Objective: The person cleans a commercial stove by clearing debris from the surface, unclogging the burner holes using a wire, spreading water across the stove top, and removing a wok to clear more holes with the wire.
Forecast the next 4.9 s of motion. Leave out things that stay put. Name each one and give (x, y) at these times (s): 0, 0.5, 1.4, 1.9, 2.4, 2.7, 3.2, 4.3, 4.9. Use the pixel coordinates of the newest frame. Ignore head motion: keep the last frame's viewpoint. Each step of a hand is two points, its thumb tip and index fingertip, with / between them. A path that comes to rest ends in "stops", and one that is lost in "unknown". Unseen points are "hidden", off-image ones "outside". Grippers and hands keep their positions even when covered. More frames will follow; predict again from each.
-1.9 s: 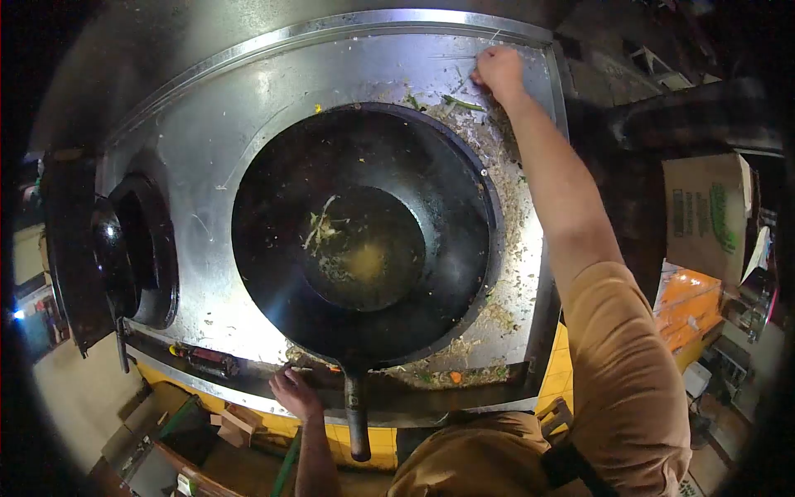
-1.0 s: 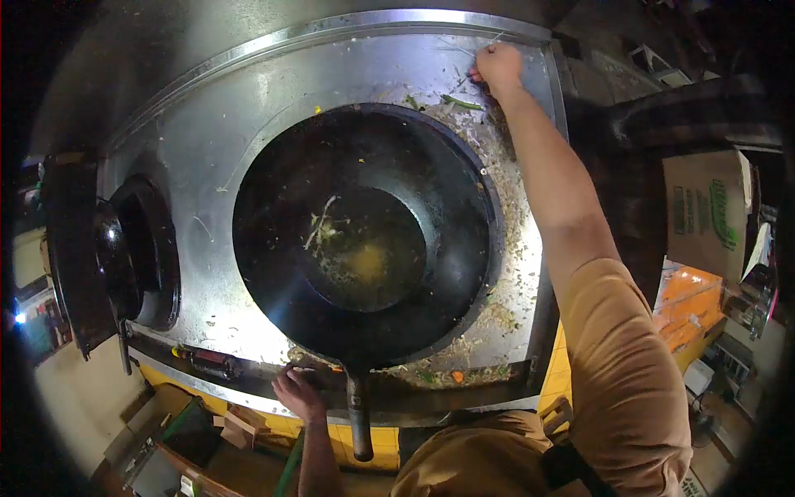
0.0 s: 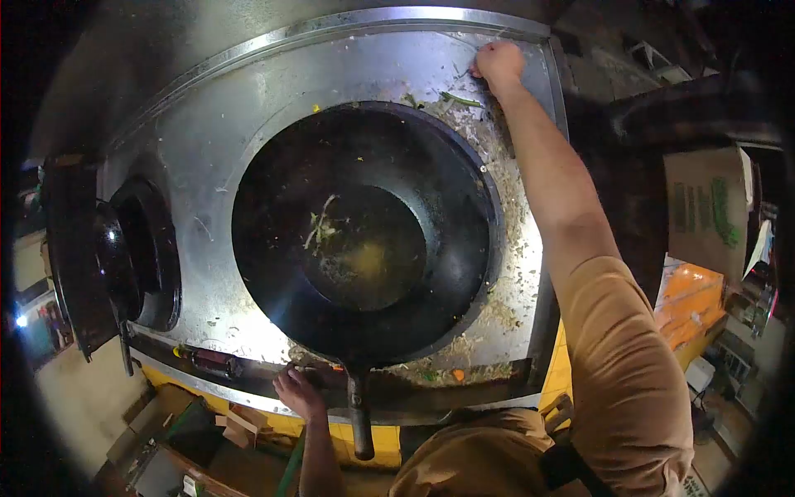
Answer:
thin bent metal wire: (473, 58) (474, 60) (473, 62) (475, 63) (552, 143) (609, 387) outside outside outside
left hand: (291, 370)/(291, 369) (291, 370)/(291, 368) (291, 370)/(292, 368) (291, 371)/(291, 367) (291, 373)/(288, 372) (280, 387)/(286, 383) (303, 470)/(307, 463) outside outside
right hand: (480, 49)/(475, 57) (478, 48)/(474, 55) (479, 53)/(477, 60) (481, 57)/(481, 63) (551, 149)/(546, 160) (598, 397)/(591, 394) outside outside outside

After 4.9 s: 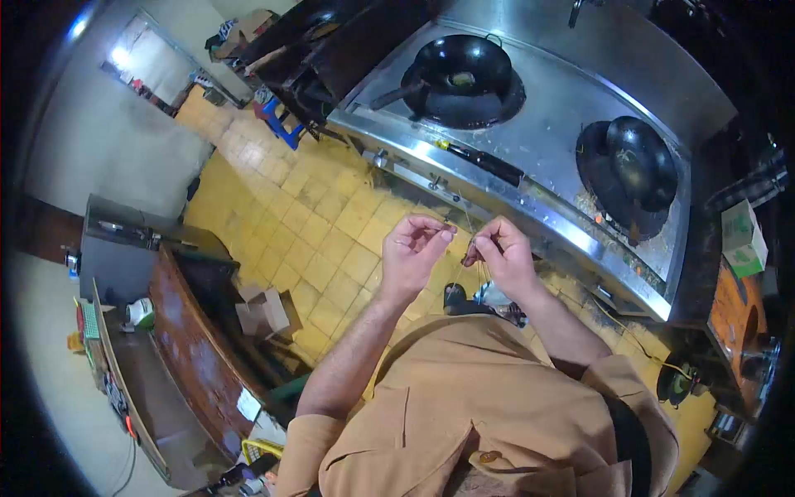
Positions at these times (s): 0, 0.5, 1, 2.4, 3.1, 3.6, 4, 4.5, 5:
thin bent metal wire: (473, 239) (453, 140) (421, 99) (506, 79) (528, 90) (497, 61) (477, 45) (456, 30) (480, 35)
left hand: (446, 237)/(438, 227) (437, 126)/(442, 124) (414, 75)/(421, 76) (404, 52)/(405, 52) (414, 57)/(418, 52) (456, 44)/(460, 38) (430, 48)/(434, 42) (403, 69)/(408, 60) (405, 71)/(408, 61)
right hand: (478, 239)/(480, 243) (455, 156)/(458, 156) (426, 119)/(430, 114) (502, 83)/(501, 81) (529, 89)/(531, 89) (552, 111)/(554, 113) (536, 61)/(538, 62) (451, 27)/(454, 29) (477, 31)/(481, 33)

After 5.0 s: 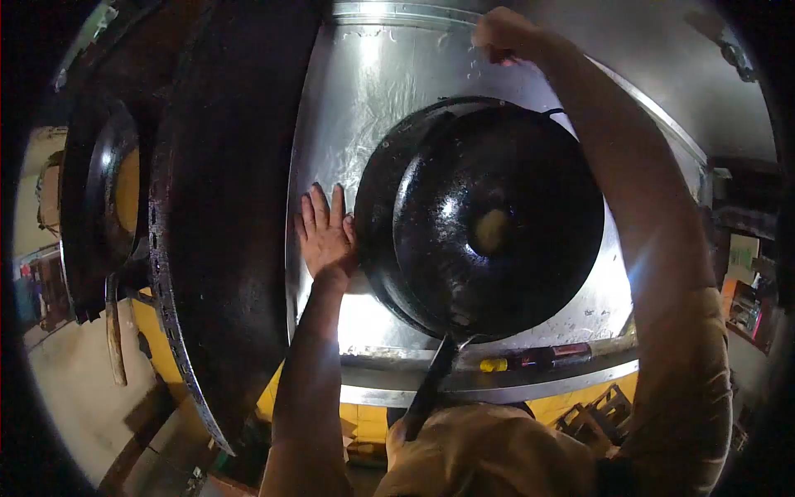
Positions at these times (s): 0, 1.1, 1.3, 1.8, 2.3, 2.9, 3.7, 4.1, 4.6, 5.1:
thin bent metal wire: (484, 52) (451, 56) (450, 57) (447, 57) (445, 57) (444, 57) (446, 58) (445, 57) (436, 50) (437, 49)
right hand: (476, 42)/(486, 46) (449, 66)/(451, 60) (446, 65)/(449, 57) (439, 66)/(441, 54) (442, 62)/(448, 53) (428, 47)/(430, 51) (438, 63)/(440, 58) (427, 47)/(429, 52) stops

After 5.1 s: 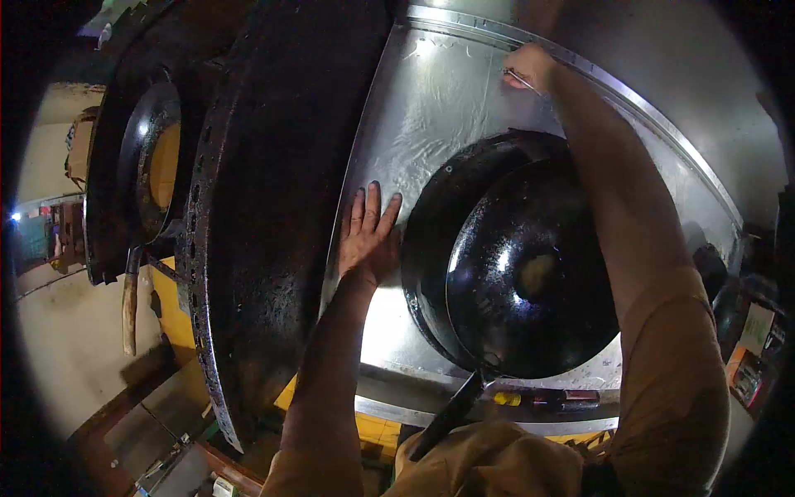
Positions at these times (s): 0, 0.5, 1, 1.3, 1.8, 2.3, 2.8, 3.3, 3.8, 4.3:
thin bent metal wire: (512, 73) (526, 78) (580, 93) (626, 130) (597, 127) (587, 104) (568, 100) (554, 84) hidden hidden
right hand: (506, 70)/(509, 72) (512, 72)/(523, 80) (569, 91)/(573, 97) (620, 120)/(616, 118) (590, 126)/(593, 126) (579, 113)/(581, 111) (564, 95)/(566, 98) (538, 79)/(541, 87) (683, 227)/(677, 229) (653, 423)/(650, 423)

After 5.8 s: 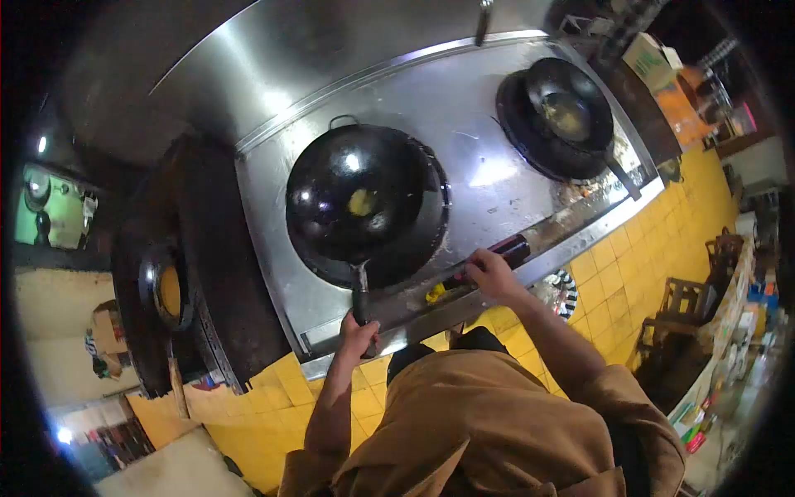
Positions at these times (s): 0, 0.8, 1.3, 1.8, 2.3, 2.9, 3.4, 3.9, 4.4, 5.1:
black wok with long handle and loop handle: (355, 194) (513, 180) (457, 213) stops
left hand: (378, 323)/(369, 316) (515, 301)/(501, 289) (419, 258)/(420, 248) (278, 240)/(272, 225) (277, 235)/(273, 216) unknown
right hand: (472, 266)/(473, 266) (605, 277)/(603, 279) (507, 236)/(508, 240) (311, 121)/(317, 121) (319, 132)/(323, 131) (322, 130)/(322, 127) (324, 131)/(325, 127) (325, 130)/(324, 127) (324, 132)/(324, 128) (306, 127)/(311, 125)

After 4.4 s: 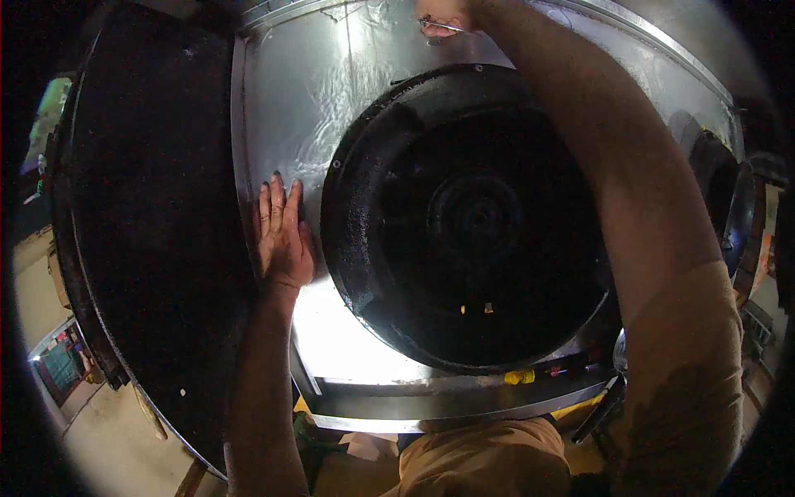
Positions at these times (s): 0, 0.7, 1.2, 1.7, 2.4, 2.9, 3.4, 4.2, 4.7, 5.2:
thin bent metal wire: (432, 24) (429, 14) (432, 31) (450, 22) hidden hidden hidden (476, 33) (483, 25) hidden
right hand: (444, 36)/(448, 29) (414, 13)/(424, 13) (422, 16)/(434, 27) (444, 30)/(454, 32) (468, 22)/(475, 26) (447, 21)/(461, 22) unknown

